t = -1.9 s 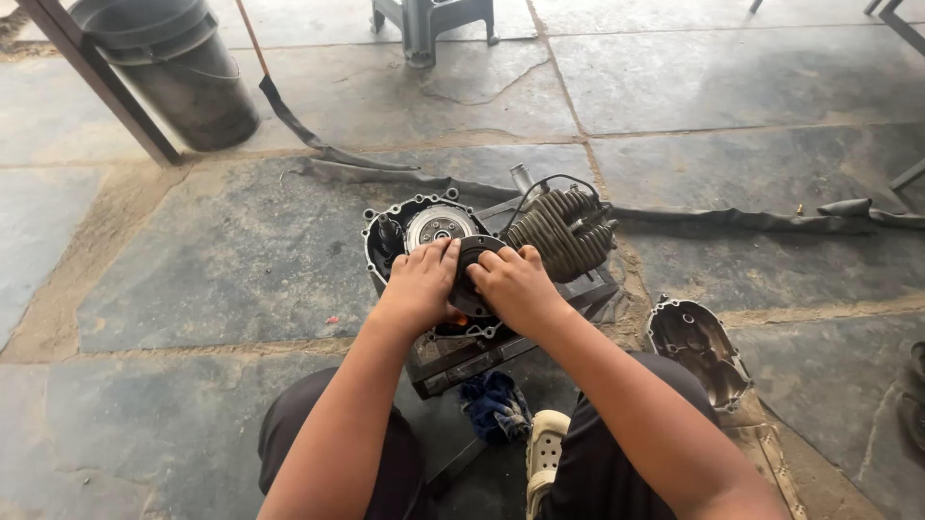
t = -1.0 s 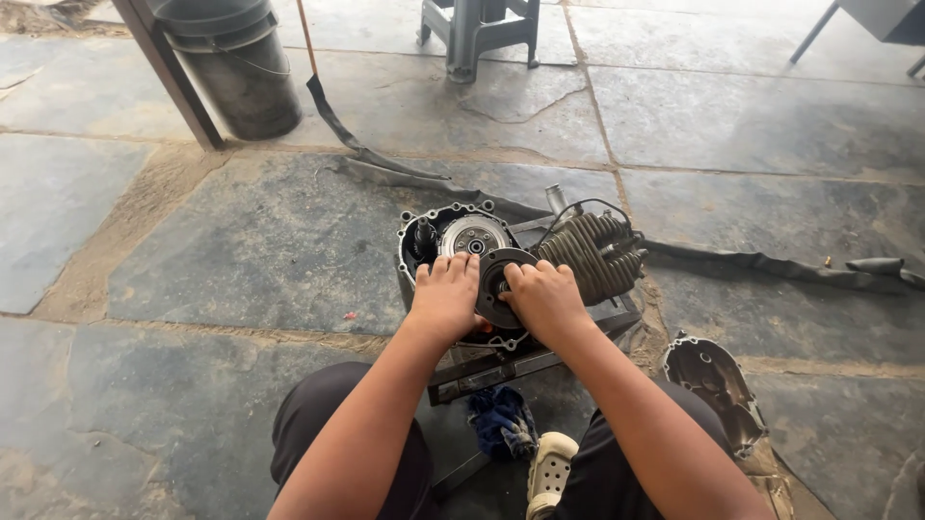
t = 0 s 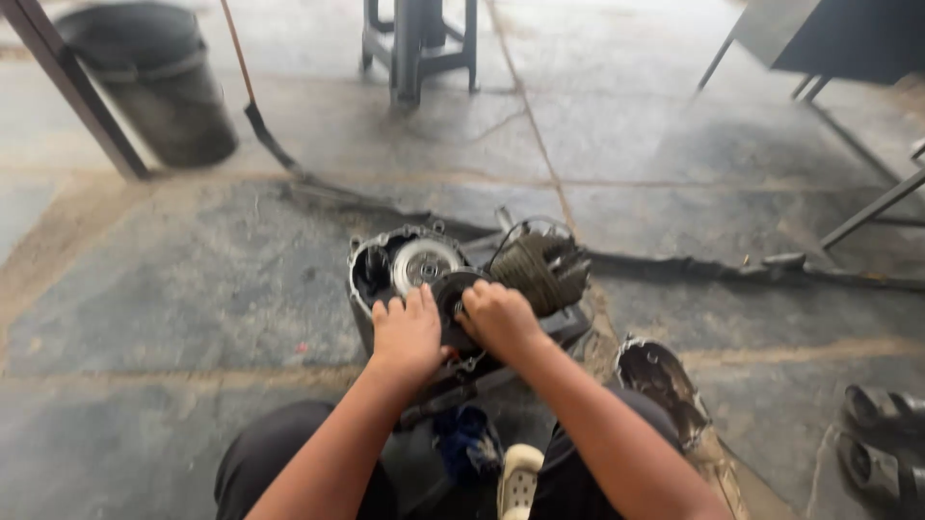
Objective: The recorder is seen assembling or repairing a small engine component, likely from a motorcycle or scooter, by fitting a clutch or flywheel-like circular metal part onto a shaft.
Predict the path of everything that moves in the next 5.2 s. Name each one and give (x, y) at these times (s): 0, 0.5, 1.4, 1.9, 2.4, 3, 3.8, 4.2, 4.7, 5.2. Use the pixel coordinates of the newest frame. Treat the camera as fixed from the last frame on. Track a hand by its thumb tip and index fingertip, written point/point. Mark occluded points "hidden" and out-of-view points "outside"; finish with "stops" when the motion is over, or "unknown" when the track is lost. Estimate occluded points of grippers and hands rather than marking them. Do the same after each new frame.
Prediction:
left hand: (451, 358)/(421, 288) (429, 326)/(416, 281) (451, 361)/(456, 290) (450, 357)/(451, 292) (444, 358)/(455, 294) (443, 357)/(458, 294) (445, 363)/(465, 298) (440, 360)/(453, 298) (439, 364)/(453, 306) (446, 365)/(469, 306)
right hand: (458, 318)/(473, 308) (459, 326)/(452, 304) (459, 315)/(469, 300) (468, 320)/(458, 289) (459, 322)/(473, 254) (468, 319)/(477, 255) (449, 326)/(463, 265) (468, 321)/(477, 255) (455, 332)/(471, 257) (466, 328)/(463, 278)

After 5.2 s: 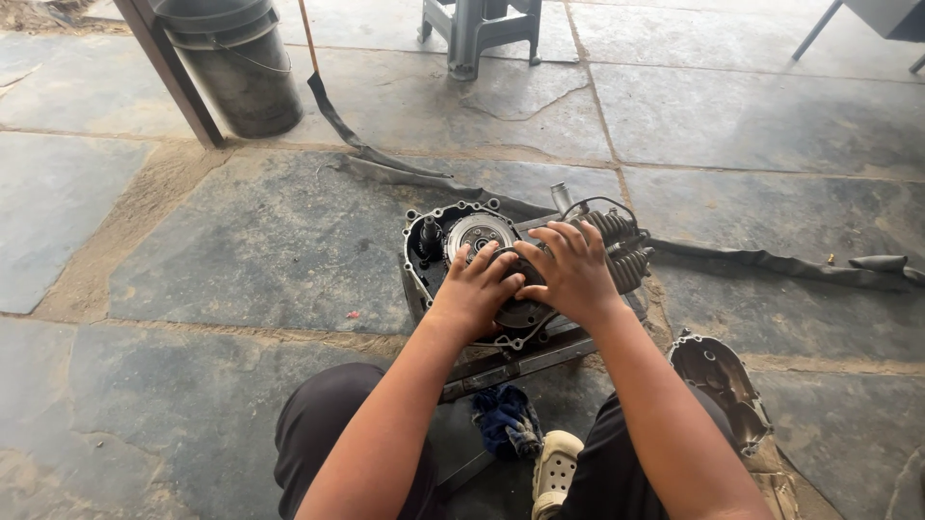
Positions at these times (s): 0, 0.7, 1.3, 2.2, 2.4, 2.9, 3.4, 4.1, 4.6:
left hand: (496, 331)/(522, 275) (494, 325)/(516, 270) (500, 322)/(521, 274) (494, 301)/(510, 275) (487, 297)/(507, 269) (497, 294)/(515, 273) (497, 307)/(521, 282) (496, 329)/(524, 266) (479, 310)/(508, 258)
right hand: (519, 296)/(519, 246) (513, 292)/(529, 231) (511, 288)/(526, 233) (509, 287)/(511, 241) (528, 288)/(525, 238) (522, 298)/(533, 237) (516, 293)/(533, 231) (517, 291)/(527, 240) (556, 266)/(602, 222)

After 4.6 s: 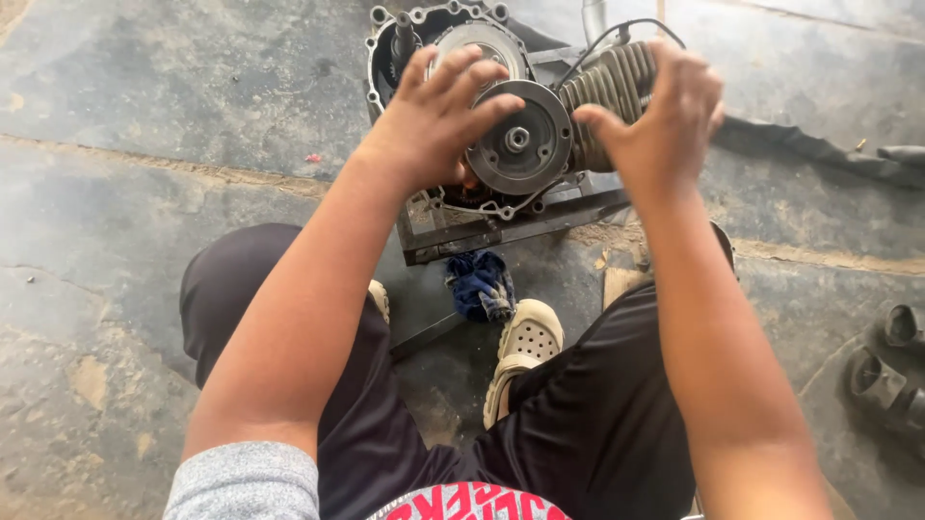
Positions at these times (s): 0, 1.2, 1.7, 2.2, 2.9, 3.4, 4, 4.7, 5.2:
dark round metal rotor disc: (517, 139) (524, 134) (520, 127) (516, 129) (511, 130) (516, 127) (536, 111) (526, 130) (521, 135)
left hand: (465, 166)/(511, 96) (503, 194)/(531, 121) (492, 193)/(507, 104) (478, 188)/(498, 102) (485, 173)/(490, 90) (484, 121)/(450, 126) (486, 98)/(493, 113) (509, 174)/(507, 174) (530, 195)/(516, 221)
right hand: (574, 115)/(652, 51) (525, 141)/(552, 58) (520, 145)/(558, 65) (527, 146)/(521, 110) (511, 154)/(502, 125) (627, 58)/(608, 102) (593, 81)/(571, 107) (529, 78)/(545, 66) (541, 91)/(567, 91)

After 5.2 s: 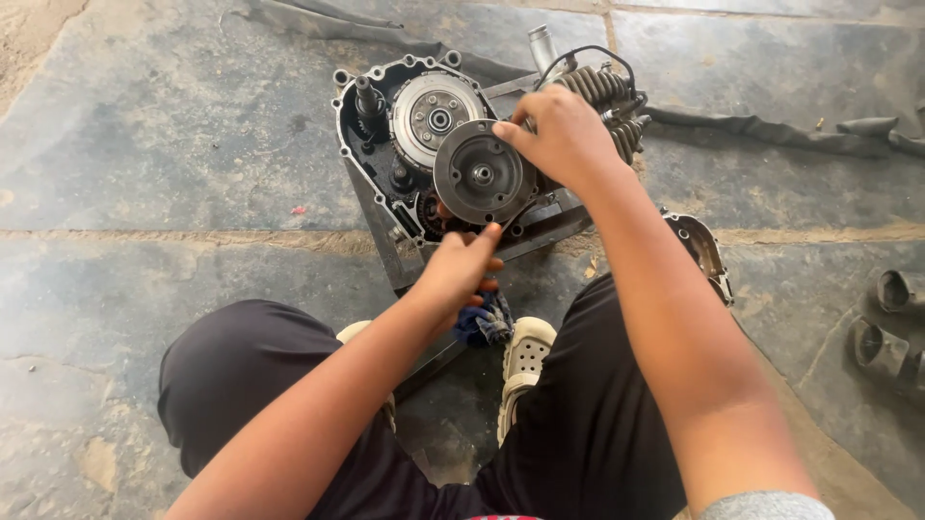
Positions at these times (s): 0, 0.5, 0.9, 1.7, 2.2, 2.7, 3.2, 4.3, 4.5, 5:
left hand: (501, 228)/(493, 252) (447, 165)/(434, 179) (459, 130)/(442, 150) (455, 158)/(422, 173) (479, 217)/(457, 238) (448, 151)/(428, 177) (451, 166)/(433, 190) (449, 193)/(438, 225) (483, 237)/(466, 260) (434, 179)/(434, 203)
right hand: (496, 132)/(521, 128) (537, 138)/(545, 176) (541, 167)/(539, 199) (526, 147)/(543, 154) (528, 145)/(540, 150) (493, 167)/(482, 133) (500, 189)/(486, 154) (471, 186)/(484, 178) (464, 173)/(494, 173) (461, 173)/(498, 165)

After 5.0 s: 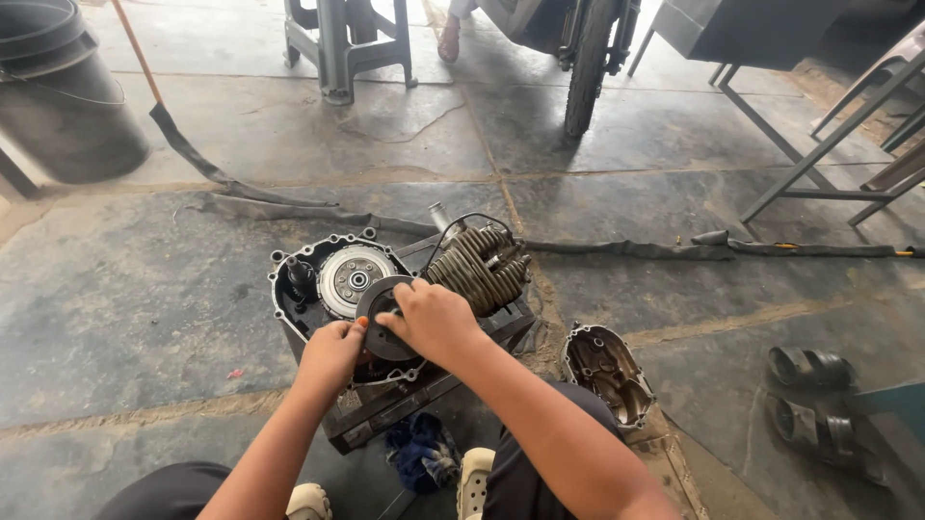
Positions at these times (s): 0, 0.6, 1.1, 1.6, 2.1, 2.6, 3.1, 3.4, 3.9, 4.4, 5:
left hand: (364, 321)/(366, 342) (365, 320)/(370, 333) (374, 325)/(369, 334) (403, 346)/(399, 371) (390, 347)/(391, 362) (358, 316)/(367, 330) (352, 317)/(361, 325) (367, 336)/(374, 346) (368, 324)/(373, 330) (375, 328)/(369, 344) (396, 348)/(378, 354)
right hand: (384, 315)/(415, 304) (396, 335)/(398, 311) (399, 328)/(402, 305) (408, 324)/(402, 304) (399, 330)/(399, 306) (394, 328)/(404, 303) (391, 329)/(398, 306) (392, 319)/(412, 311) (397, 318)/(407, 315) (390, 312)/(413, 310) (391, 310)/(415, 311)

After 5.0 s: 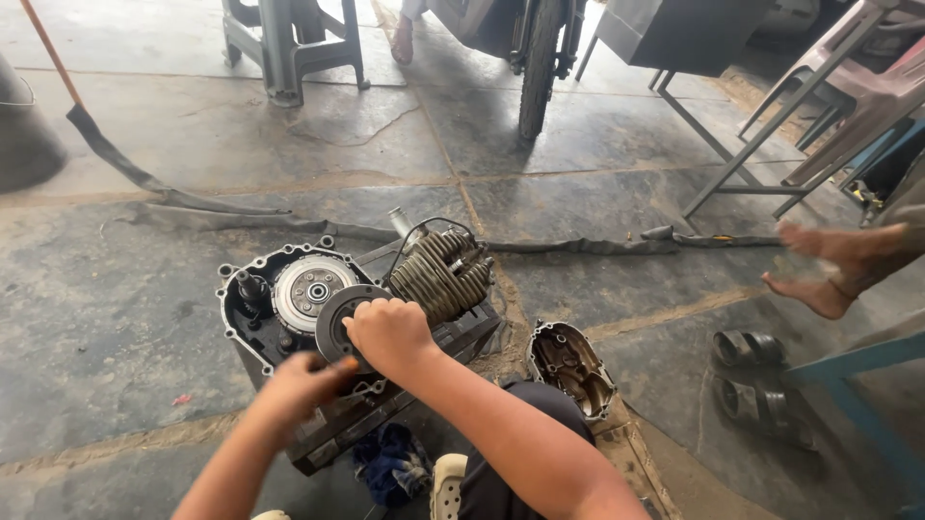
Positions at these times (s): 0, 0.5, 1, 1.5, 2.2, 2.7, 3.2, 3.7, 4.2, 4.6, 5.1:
left hand: (354, 361)/(336, 369) (346, 356)/(349, 372) (335, 337)/(336, 350) (399, 392)/(395, 419) (325, 339)/(323, 345) (324, 333)/(329, 340) (341, 351)/(334, 363) (369, 362)/(371, 381) (331, 350)/(334, 369) (349, 364)/(333, 389) unknown

